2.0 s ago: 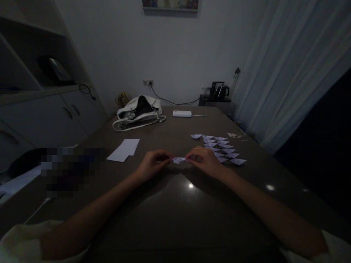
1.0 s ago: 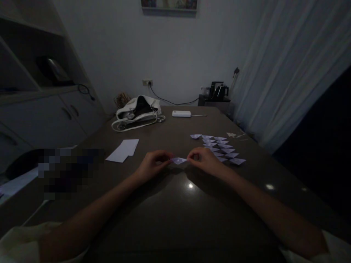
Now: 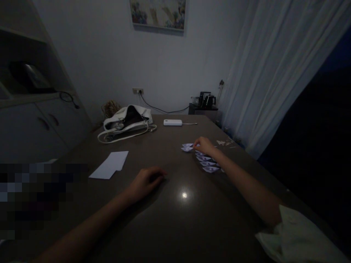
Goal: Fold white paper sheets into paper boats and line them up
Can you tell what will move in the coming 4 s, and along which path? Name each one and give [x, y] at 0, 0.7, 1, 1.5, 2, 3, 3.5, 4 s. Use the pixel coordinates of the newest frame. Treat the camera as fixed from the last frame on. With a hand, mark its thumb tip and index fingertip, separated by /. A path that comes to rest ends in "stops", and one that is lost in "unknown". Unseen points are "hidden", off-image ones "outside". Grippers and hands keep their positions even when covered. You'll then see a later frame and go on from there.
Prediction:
left hand: [163, 178]/[167, 176] [163, 178]/[166, 177] [162, 178]/[166, 177] [162, 178]/[167, 178] [162, 178]/[166, 178] [115, 170]/[116, 160] [104, 180]/[115, 164] unknown
right hand: [195, 147]/[193, 147] [193, 150]/[191, 149] [192, 147]/[191, 146] [193, 144]/[191, 143] [192, 145]/[189, 144] [189, 164]/[184, 164] [196, 163]/[192, 163] [194, 166]/[189, 165]

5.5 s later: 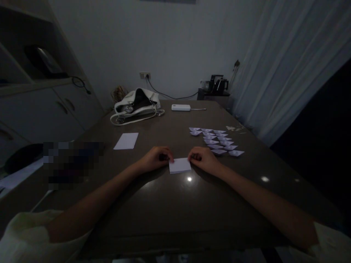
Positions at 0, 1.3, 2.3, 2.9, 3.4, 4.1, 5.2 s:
left hand: [170, 161]/[173, 163] [172, 168]/[175, 168] [176, 163]/[183, 160] [169, 164]/[165, 165] [171, 162]/[167, 164] [171, 161]/[166, 163] [173, 166]/[168, 162]
right hand: [192, 159]/[189, 161] [187, 165]/[188, 163] [195, 159]/[187, 160] [195, 160]/[188, 161] [194, 158]/[188, 161] [193, 156]/[189, 160] [187, 161]/[186, 159]

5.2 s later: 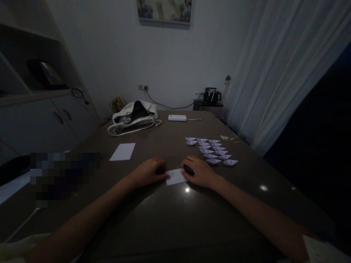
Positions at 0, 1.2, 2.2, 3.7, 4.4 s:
white paper sheet: [176, 176] [178, 172] [175, 174] [178, 173] [178, 169]
left hand: [169, 177]/[165, 173] [170, 170]/[174, 169] [178, 167]/[175, 168] [176, 166]/[172, 172] [178, 167]/[174, 177]
right hand: [183, 172]/[183, 169] [181, 163]/[181, 163] [177, 166]/[177, 170] [179, 166]/[180, 169] [180, 162]/[181, 164]

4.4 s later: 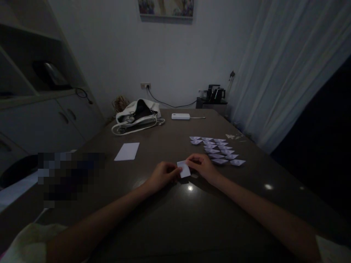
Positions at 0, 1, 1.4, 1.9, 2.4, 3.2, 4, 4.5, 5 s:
white paper sheet: [184, 169] [185, 167] [183, 169] [179, 171] [180, 173] [184, 178] [182, 178] [180, 179] [180, 180]
left hand: [183, 168]/[180, 177] [183, 169]/[179, 180] [183, 171]/[179, 182] [179, 164]/[176, 178] [177, 163]/[173, 179] [182, 168]/[180, 179] [177, 173]/[178, 170] [175, 174]/[174, 171] [175, 177]/[178, 177]
right hand: [185, 162]/[186, 164] [187, 160]/[189, 162] [186, 163]/[186, 165] [181, 176]/[185, 184] [181, 179]/[184, 187] [185, 171]/[182, 172] [187, 170]/[186, 167] [190, 175]/[180, 172] [189, 176]/[180, 173]

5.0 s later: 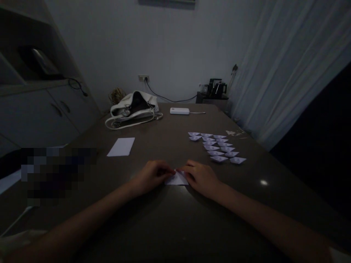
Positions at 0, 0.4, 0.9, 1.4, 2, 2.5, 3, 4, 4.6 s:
left hand: [171, 175]/[175, 175] [171, 176]/[175, 175] [172, 179]/[177, 179] [172, 180]/[178, 181] [171, 179]/[177, 182] [170, 179]/[178, 181] [168, 180]/[177, 181] [175, 174]/[175, 176] [169, 179]/[175, 172]

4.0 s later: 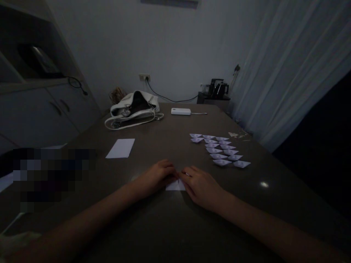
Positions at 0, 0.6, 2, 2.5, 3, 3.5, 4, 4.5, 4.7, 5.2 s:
white paper sheet: [177, 185] [176, 184] [181, 182] [183, 186] [181, 186] [181, 186] [182, 186] [182, 186] [183, 186] [186, 185]
left hand: [176, 178]/[176, 180] [170, 183]/[177, 176] [177, 183]/[176, 179] [179, 186]/[178, 185] [178, 186]/[178, 186] [178, 185]/[178, 185] [179, 185]/[180, 186] [179, 188]/[181, 191] [178, 189]/[182, 192] [180, 190]/[181, 196]
right hand: [185, 182]/[179, 179] [184, 182]/[177, 179] [184, 176]/[190, 173] [185, 178]/[183, 178] [185, 186]/[183, 188] [186, 186]/[182, 188] [186, 187]/[182, 189] [185, 187]/[182, 189] [185, 187]/[182, 188] [185, 174]/[184, 177]

